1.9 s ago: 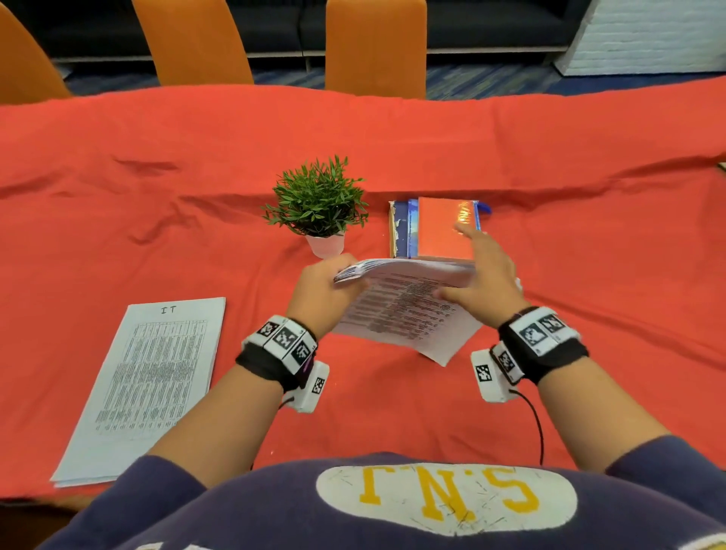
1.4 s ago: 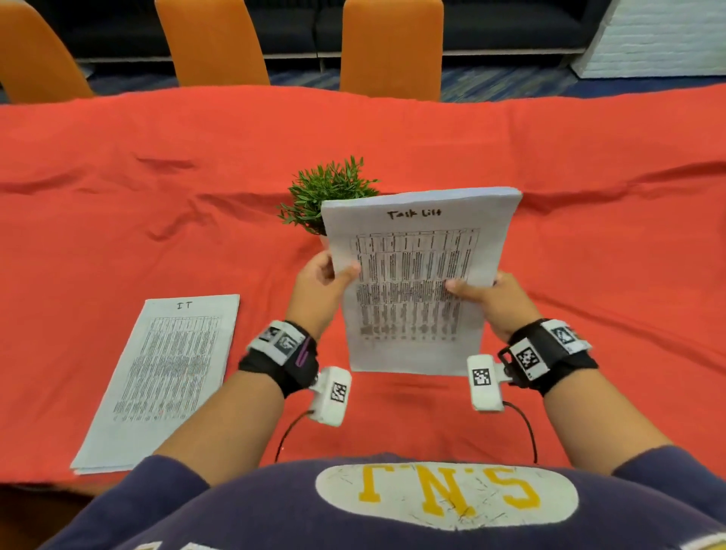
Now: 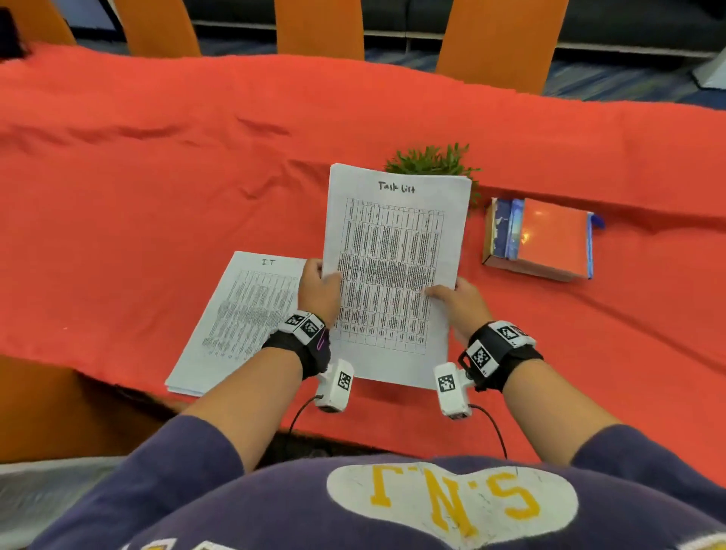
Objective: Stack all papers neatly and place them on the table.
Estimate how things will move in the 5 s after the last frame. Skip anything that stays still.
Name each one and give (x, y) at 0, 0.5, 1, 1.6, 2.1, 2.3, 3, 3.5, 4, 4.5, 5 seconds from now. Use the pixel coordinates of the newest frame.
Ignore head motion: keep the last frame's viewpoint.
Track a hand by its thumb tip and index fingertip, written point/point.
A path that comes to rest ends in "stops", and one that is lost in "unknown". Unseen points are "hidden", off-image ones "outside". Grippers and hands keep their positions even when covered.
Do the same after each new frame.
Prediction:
paper stack headed "Task List": (391, 273) (248, 305) (253, 318) (388, 290) (527, 286) (525, 297) (511, 252) (554, 282) (530, 339) (530, 336) (529, 332)
left hand: (336, 273)/(336, 268) (203, 296)/(203, 290) (214, 308)/(219, 308) (346, 273)/(352, 263) (467, 285)/(479, 259) (480, 286)/(482, 263) (472, 251)/(464, 232) (452, 259)/(449, 245) (445, 316)/(443, 299) (458, 315)/(445, 294) (457, 290)/(449, 292)
right hand: (427, 292)/(426, 280) (291, 319)/(294, 317) (288, 319)/(290, 322) (414, 309)/(417, 296) (556, 318)/(562, 293) (550, 317)/(558, 293) (573, 326)/(562, 317) (620, 321)/(609, 301) (616, 361)/(597, 330) (612, 360)/(595, 328) (602, 351)/(591, 320)

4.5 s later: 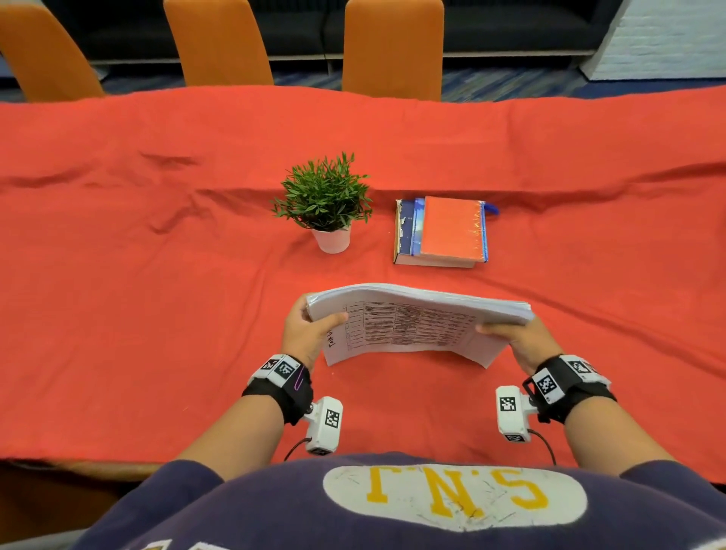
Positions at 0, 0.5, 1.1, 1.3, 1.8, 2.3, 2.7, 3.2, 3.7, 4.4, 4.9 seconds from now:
paper stack headed "Task List": (414, 324) (412, 320) (411, 317) (411, 316) (417, 311) (409, 270) (417, 275) (416, 279) (412, 280) (412, 280) (418, 284)
left hand: (348, 316)/(333, 299) (339, 293)/(335, 296) (341, 295)/(336, 293) (345, 312)/(335, 300) (357, 301)/(351, 286) (386, 245)/(375, 237) (371, 239)/(369, 227) (374, 245)/(362, 234) (351, 218)/(356, 235) (358, 252)/(355, 235) (376, 269)/(372, 251)
right hand: (479, 333)/(475, 306) (471, 327)/(471, 299) (470, 324)/(471, 299) (469, 319)/(469, 295) (475, 308)/(487, 288) (427, 257)/(440, 257) (445, 255)/(449, 243) (437, 278)/(442, 262) (436, 285)/(443, 263) (437, 280)/(442, 261) (441, 281)/(447, 258)

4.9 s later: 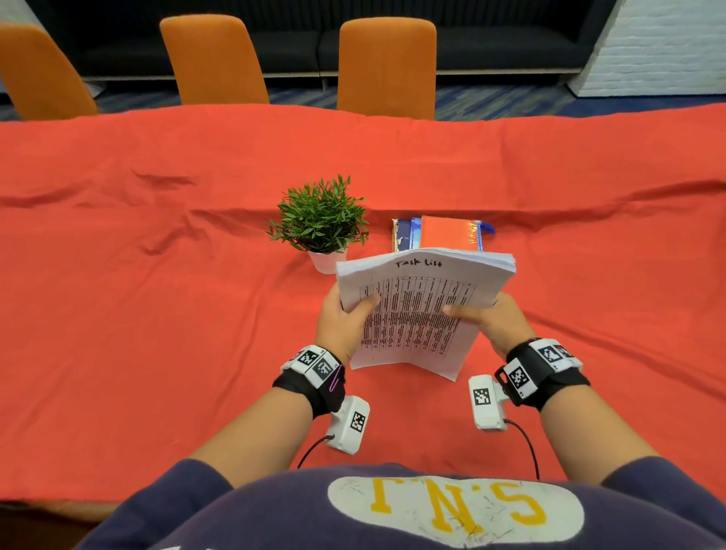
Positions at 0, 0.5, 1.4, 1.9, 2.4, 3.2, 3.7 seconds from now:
paper stack headed "Task List": (417, 313) (413, 311) (414, 306) (412, 311) (415, 316) (400, 341) (399, 369)
left hand: (375, 298)/(370, 279) (380, 299)/(377, 281) (371, 286)/(368, 271) (374, 298)/(370, 282) (351, 326)/(364, 318) (346, 337)/(351, 336) (349, 367)/(350, 365)
right hand: (442, 312)/(447, 285) (427, 289)/(396, 244) (455, 270)/(461, 251) (438, 309)/(442, 287) (439, 335)/(441, 315) (448, 338)/(447, 345) (444, 367)/(443, 367)

